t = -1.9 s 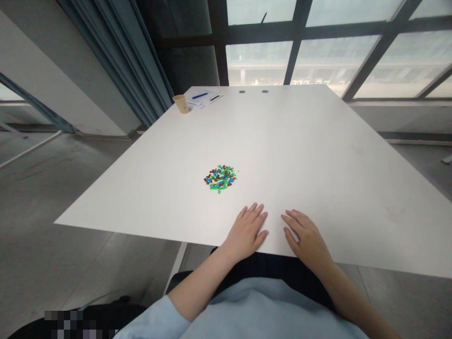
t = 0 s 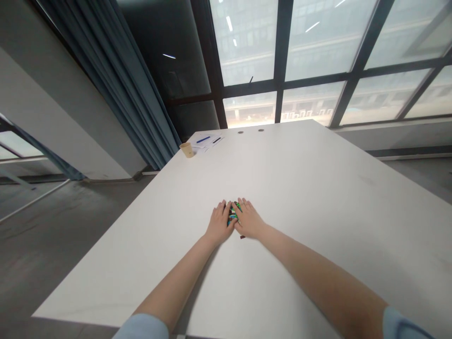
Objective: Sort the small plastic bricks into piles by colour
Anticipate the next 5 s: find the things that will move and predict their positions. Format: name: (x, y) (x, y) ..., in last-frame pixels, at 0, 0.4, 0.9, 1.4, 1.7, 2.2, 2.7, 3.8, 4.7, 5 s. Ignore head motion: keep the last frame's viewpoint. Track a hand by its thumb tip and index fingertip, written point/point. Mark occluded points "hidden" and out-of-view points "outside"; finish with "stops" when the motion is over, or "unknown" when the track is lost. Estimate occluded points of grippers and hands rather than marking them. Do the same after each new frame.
pile of mixed-colour small bricks: (232, 215) (230, 207) (227, 205) (228, 207) (232, 211) (237, 210) (233, 211) stops
left hand: (235, 218)/(231, 203) (225, 207)/(224, 196) (224, 205)/(225, 196) (226, 196)/(231, 192) (227, 200)/(231, 194) (237, 208)/(238, 199) (268, 213)/(262, 202) (283, 252)/(277, 228) (215, 207)/(216, 201) (223, 217)/(224, 208)
right hand: (236, 222)/(233, 203) (231, 231)/(230, 199) (224, 213)/(226, 193) (231, 201)/(228, 193) (235, 201)/(232, 198) (262, 190)/(257, 199) (298, 194)/(288, 201) (303, 250)/(303, 226) (244, 216)/(242, 208) (246, 216)/(244, 215)

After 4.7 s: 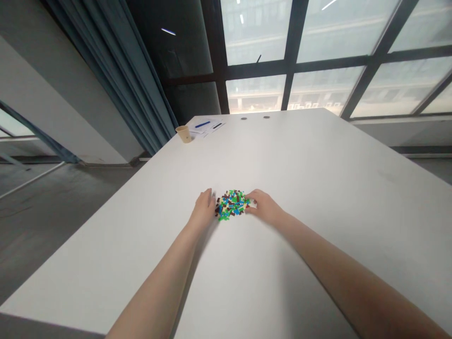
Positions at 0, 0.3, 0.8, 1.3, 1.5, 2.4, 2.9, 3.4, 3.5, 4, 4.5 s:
pile of mixed-colour small bricks: (232, 204) (233, 202) (231, 203) (239, 202) (245, 204) (254, 208) (265, 221) stops
left hand: (213, 197)/(214, 191) (222, 209)/(223, 199) (242, 204)/(249, 199) (231, 191)/(233, 185) (240, 193)/(245, 187) (254, 206)/(252, 194) (258, 209)/(262, 200) (279, 228)/(282, 229) (271, 225)/(275, 225) (267, 227)/(271, 221) (269, 227)/(275, 222)
right hand: (246, 210)/(244, 200) (248, 210)/(245, 209) (256, 204)/(252, 205) (248, 209)/(247, 194) (241, 216)/(246, 190) (247, 224)/(245, 193) (267, 219)/(261, 202) (286, 222)/(282, 222) (286, 223)/(282, 224) (283, 224)/(280, 226) (291, 220)/(289, 221)

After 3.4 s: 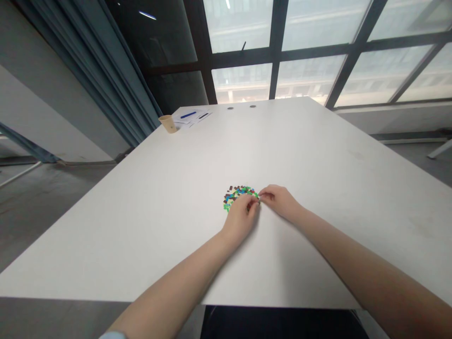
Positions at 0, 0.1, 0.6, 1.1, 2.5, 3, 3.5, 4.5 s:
tiny brown brick: hidden hidden hidden (264, 193) (285, 185) stops
tiny brown brick: hidden hidden hidden hidden (261, 205) (283, 188) (288, 186) (289, 184)
left hand: (252, 200)/(256, 202) (247, 199)/(250, 199) (244, 202)/(248, 197) (246, 201)/(251, 197) (260, 217)/(259, 219) (247, 209)/(249, 213) (251, 211)/(252, 214) (268, 220)/(269, 223)
right hand: (262, 197)/(259, 198) (262, 198)/(258, 199) (259, 199)/(257, 201) (266, 195)/(265, 196) (261, 206)/(260, 208) (282, 189)/(282, 196) (289, 187)/(286, 191) (275, 218)/(270, 220)

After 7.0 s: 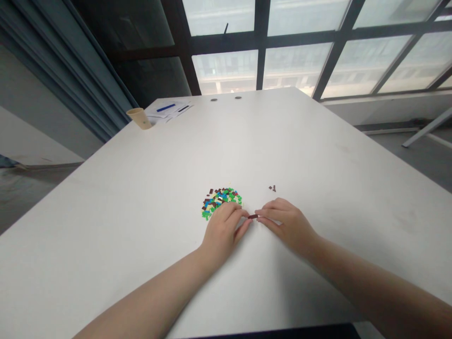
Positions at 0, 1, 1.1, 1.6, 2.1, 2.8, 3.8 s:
long brown brick: (253, 217) (272, 192) stops
small brown brick: hidden hidden hidden hidden (252, 220) (272, 199) (272, 199)
left hand: (249, 221)/(249, 218) (227, 206)/(230, 205) (218, 200)/(224, 198) (224, 202)/(226, 201) (249, 226)/(251, 224) (244, 223)/(243, 226) (218, 203)/(220, 204)
right hand: (259, 220)/(254, 217) (254, 241)/(260, 242) (253, 249)/(259, 249) (253, 248)/(257, 248) (259, 219)/(255, 221) (265, 217)/(269, 219) (258, 239)/(261, 239)

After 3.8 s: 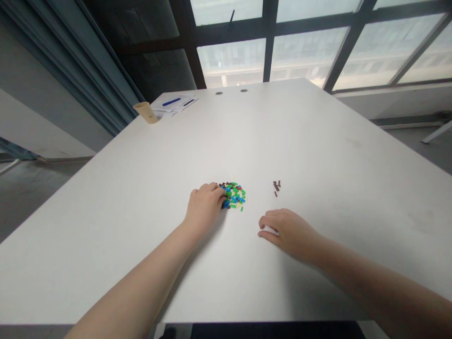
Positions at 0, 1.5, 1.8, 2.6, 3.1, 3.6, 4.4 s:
tiny brown brick: hidden hidden hidden hidden (254, 217) (259, 213) (282, 190)
left hand: (222, 197)/(224, 197) (254, 223)/(252, 223) (229, 194)/(230, 196) (227, 206)/(229, 209) (249, 219)/(251, 220) (251, 223)/(257, 219) (211, 200)/(214, 202)
right hand: (261, 233)/(264, 233) (283, 193)/(281, 195) (292, 190)/(289, 192) (255, 245)/(260, 245) (258, 221)/(255, 222) (267, 208)/(263, 211) (273, 213)/(269, 217)

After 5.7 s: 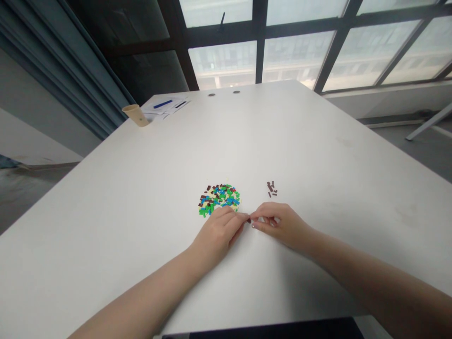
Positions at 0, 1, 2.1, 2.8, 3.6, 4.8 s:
flat brown brick: (249, 220) (277, 186) stops
small brown brick: hidden hidden hidden (248, 211) (284, 184) (279, 184)
left hand: (243, 226)/(248, 220) (245, 231)/(253, 229) (233, 205)/(235, 204) (245, 209)/(247, 215) (241, 209)/(242, 213) (214, 188)/(221, 185)
right hand: (254, 223)/(250, 221) (283, 183)/(282, 189) (257, 256)/(269, 259) (258, 217)/(250, 211) (286, 182)/(285, 183) (271, 246)/(275, 246)

